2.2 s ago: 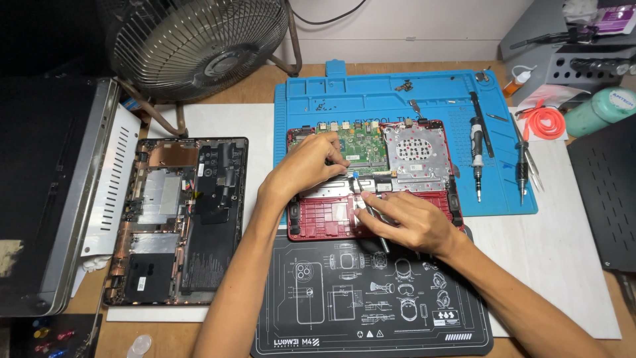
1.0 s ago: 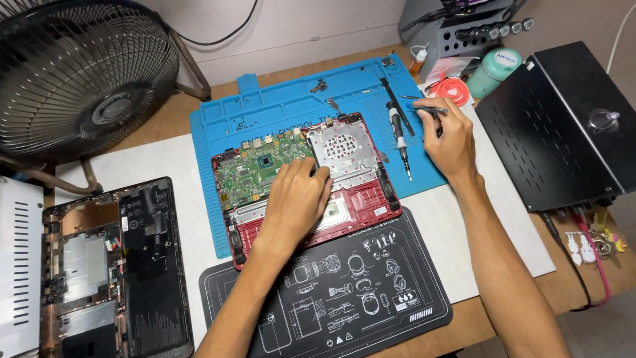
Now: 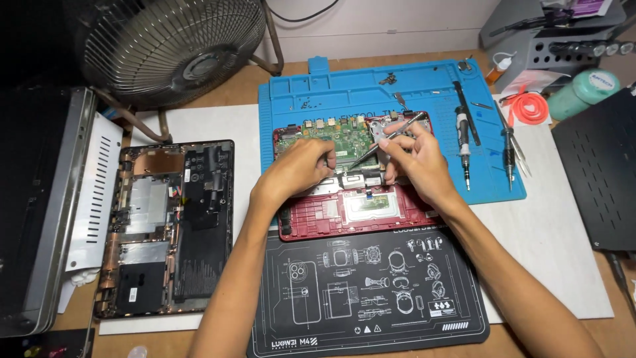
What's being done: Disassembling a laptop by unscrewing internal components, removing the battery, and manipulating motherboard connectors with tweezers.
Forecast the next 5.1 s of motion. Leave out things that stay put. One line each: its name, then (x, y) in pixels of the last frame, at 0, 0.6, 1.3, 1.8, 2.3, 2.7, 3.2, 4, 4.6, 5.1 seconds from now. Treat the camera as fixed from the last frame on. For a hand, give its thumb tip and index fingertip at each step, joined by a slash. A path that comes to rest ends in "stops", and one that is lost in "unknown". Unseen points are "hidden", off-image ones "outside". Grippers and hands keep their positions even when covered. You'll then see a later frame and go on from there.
slim metal pry tool: (386, 140) (376, 148) (389, 141) (398, 133) (410, 124) (413, 124) (412, 123) (404, 127) stops
left hand: (326, 173)/(329, 170) (325, 174)/(327, 171) (328, 174)/(327, 174) (362, 204)/(359, 206) (363, 202)/(362, 204) (358, 185)/(358, 191) (350, 171)/(357, 171) (352, 178)/(361, 175) (350, 184)/(360, 175) (351, 185)/(359, 174)
right hand: (380, 140)/(386, 130) (366, 157)/(373, 145) (384, 141)/(384, 127) (389, 136)/(388, 123) (407, 122)/(409, 112) (409, 123)/(410, 111) (410, 126)/(406, 111) (402, 131)/(397, 115) stops

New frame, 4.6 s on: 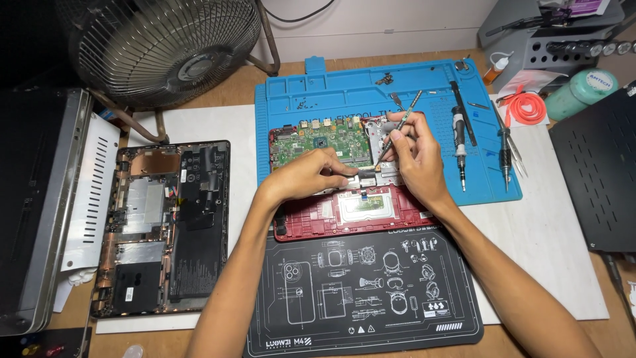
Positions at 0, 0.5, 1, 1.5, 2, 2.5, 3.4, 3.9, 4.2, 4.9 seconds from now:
slim metal pry tool: (399, 127) (400, 127) (398, 128) (397, 128) (400, 127) (389, 135) (412, 174) (409, 177) (406, 177) (405, 173)
right hand: (397, 132)/(391, 117) (398, 130)/(394, 116) (396, 133)/(390, 119) (395, 132)/(390, 120) (397, 131)/(392, 117) (384, 140)/(380, 125) (406, 177)/(419, 165) (402, 180)/(418, 168) (401, 180)/(416, 169) (398, 176)/(410, 164)

